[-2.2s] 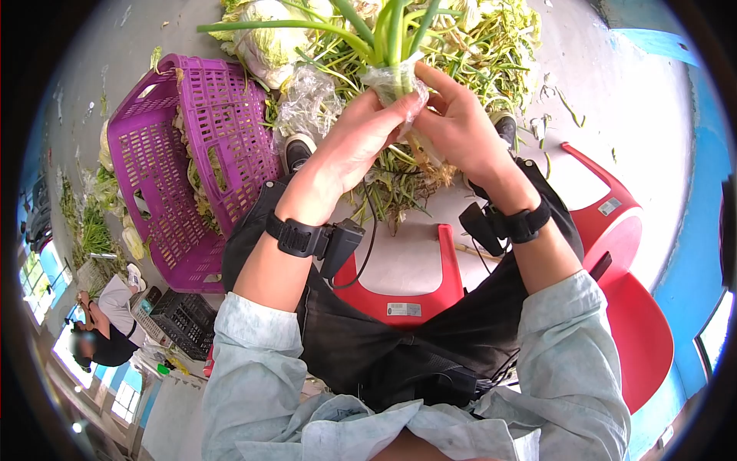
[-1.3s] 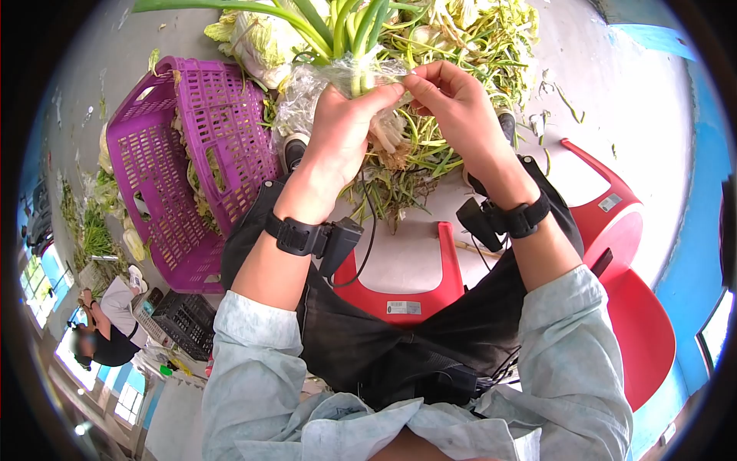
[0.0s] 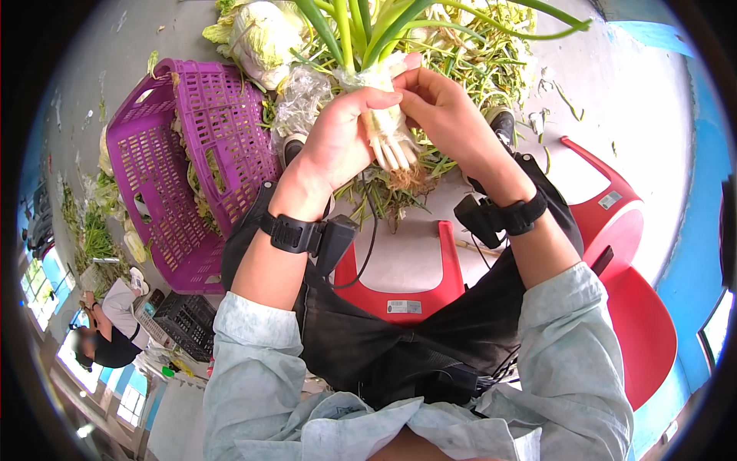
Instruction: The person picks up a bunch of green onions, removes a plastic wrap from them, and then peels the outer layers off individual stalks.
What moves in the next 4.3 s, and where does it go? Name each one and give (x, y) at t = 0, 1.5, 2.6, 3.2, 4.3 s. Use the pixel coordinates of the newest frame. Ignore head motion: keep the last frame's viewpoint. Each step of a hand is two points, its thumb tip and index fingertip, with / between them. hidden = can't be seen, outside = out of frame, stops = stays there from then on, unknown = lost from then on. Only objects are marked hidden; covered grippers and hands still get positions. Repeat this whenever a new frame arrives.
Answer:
bunch of green onions: (366, 74) (342, 74) (357, 75) (364, 72) (339, 71)
clear plastic wrap: (373, 83) (358, 88) (359, 87) (361, 79) (341, 78)
left hand: (391, 92)/(415, 64) (370, 62)/(380, 67) (338, 51)/(384, 70) (386, 69)/(402, 75) (360, 66)/(372, 74)
right hand: (396, 91)/(395, 95) (398, 89)/(387, 80) (377, 109)/(381, 90) (390, 104)/(394, 84) (368, 131)/(379, 104)

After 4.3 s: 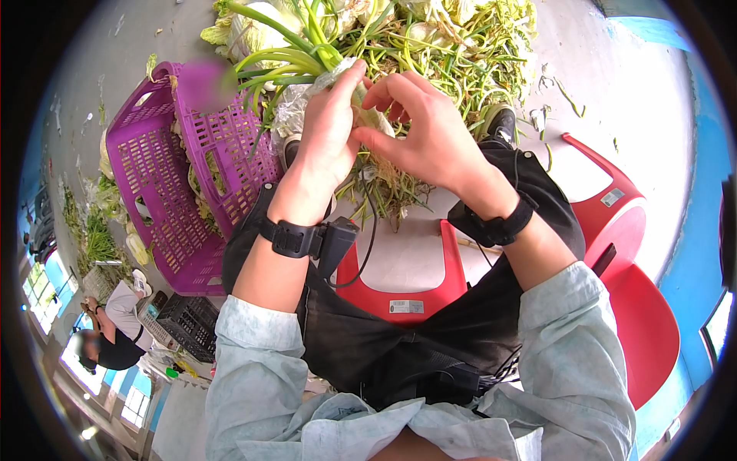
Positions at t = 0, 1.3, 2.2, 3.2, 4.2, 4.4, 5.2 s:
bunch of green onions: (336, 71) (337, 64) (355, 68) (362, 71) (349, 60) (352, 54) (226, 66)
clear plastic wrap: (339, 78) (347, 76) (359, 82) (366, 82) (348, 63) (351, 60) (220, 74)
left hand: (357, 65)/(370, 74) (316, 49)/(362, 65) (334, 59)/(383, 52) (344, 63)/(365, 60) (357, 62)/(375, 54) (364, 65)/(382, 58) (291, 58)/(321, 57)
right hand: (367, 131)/(377, 104) (380, 109)/(396, 109) (370, 119)/(371, 94) (381, 111)/(393, 75) (373, 106)/(386, 71) (378, 97)/(387, 79) (341, 66)/(364, 59)

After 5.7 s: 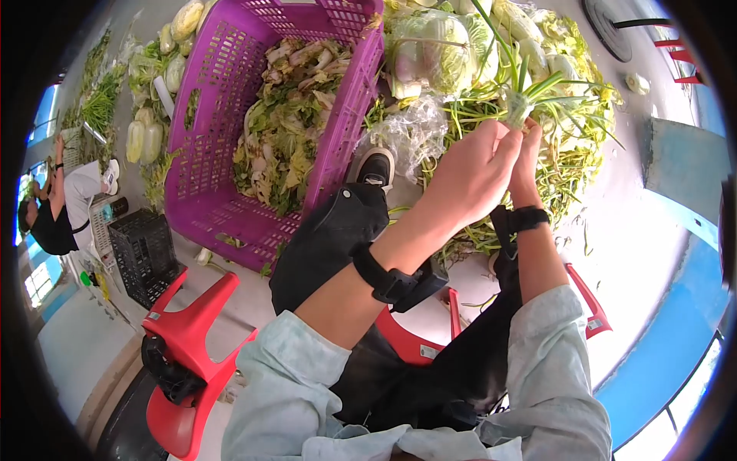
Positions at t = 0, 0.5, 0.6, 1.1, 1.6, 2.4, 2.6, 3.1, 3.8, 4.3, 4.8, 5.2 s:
bunch of green onions: (518, 104) (510, 56) (496, 48) (487, 55) (546, 47) (567, 131) (565, 144) stops
clear plastic wrap: (518, 109) (515, 62) (503, 55) (490, 62) (547, 52) (564, 135) (563, 135) (563, 135) (563, 135) (563, 135) hidden hidden
single green onion stalk: hidden hidden hidden hidden hidden hidden hidden (527, 139) (535, 149) (597, 190) (579, 191) (571, 188)
left hand: (519, 135)/(506, 149) (526, 144)/(510, 148) (527, 147)/(511, 150) (531, 156)/(516, 152) (534, 163)/(518, 153) (536, 203)/(527, 184) (533, 208)/(525, 190) (503, 218)/(506, 209) (515, 224)/(508, 213) (564, 231)/(552, 217) (585, 207)/(579, 207) (570, 171)/(567, 171)
right hand: (506, 123)/(521, 120) (498, 74)/(519, 67) (490, 68)/(510, 57) (489, 83)/(500, 70) (535, 73)/(552, 66) (558, 149)/(564, 148) (545, 152)/(541, 147) (509, 163)/(523, 153) (534, 175)/(537, 174) (585, 225)/(578, 220) (573, 227)/(567, 210) (578, 232)/(569, 222)

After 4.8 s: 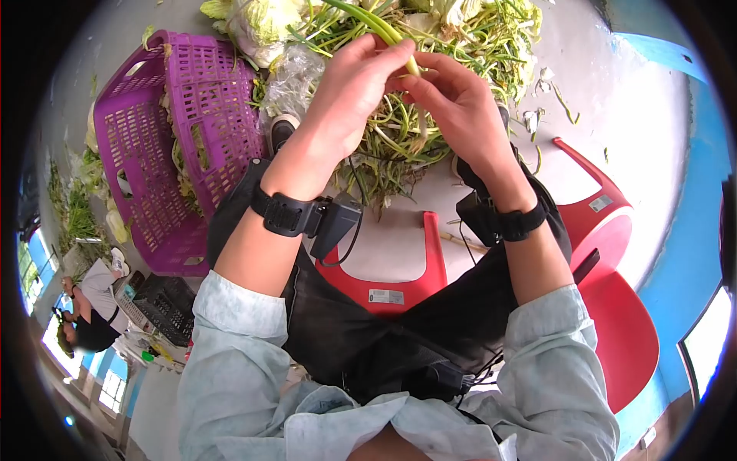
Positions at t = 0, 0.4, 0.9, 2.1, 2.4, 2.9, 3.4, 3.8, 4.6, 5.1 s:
single green onion stalk: (389, 32) (382, 38) (362, 66) (331, 54) (302, 54) (305, 56) (311, 59) (301, 56) (306, 63) (306, 68)
left hand: (406, 44)/(414, 50) (363, 21)/(376, 24) (362, 35)/(378, 35) (325, 38)/(329, 39) (284, 38)/(291, 36) (305, 40)/(303, 38) (318, 41)/(312, 34) (297, 33)/(297, 28) (279, 33)/(289, 26) (282, 38)/(293, 30)
right hand: (413, 80)/(408, 65) (436, 83)/(423, 78) (412, 121)/(410, 105) (380, 113)/(387, 91) (370, 102)/(379, 90) (390, 92)/(392, 85) (389, 111)/(387, 110) (385, 130)/(390, 129) (406, 73)/(414, 60) (414, 75)/(422, 69)

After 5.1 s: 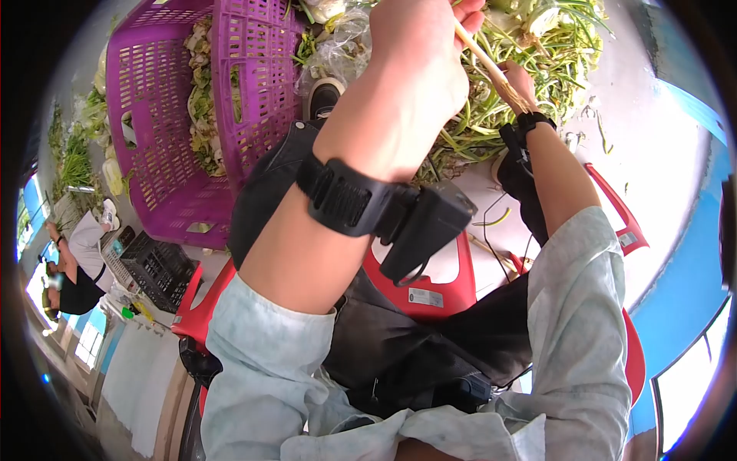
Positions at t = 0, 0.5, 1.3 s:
single green onion stalk: (463, 32) (457, 33) (541, 100)
single green onion stalk: hidden (581, 58) (567, 85)
left hand: outside outside (560, 89)/(561, 82)
right hand: (491, 72)/(497, 69) (597, 89)/(585, 75) (584, 62)/(577, 53)

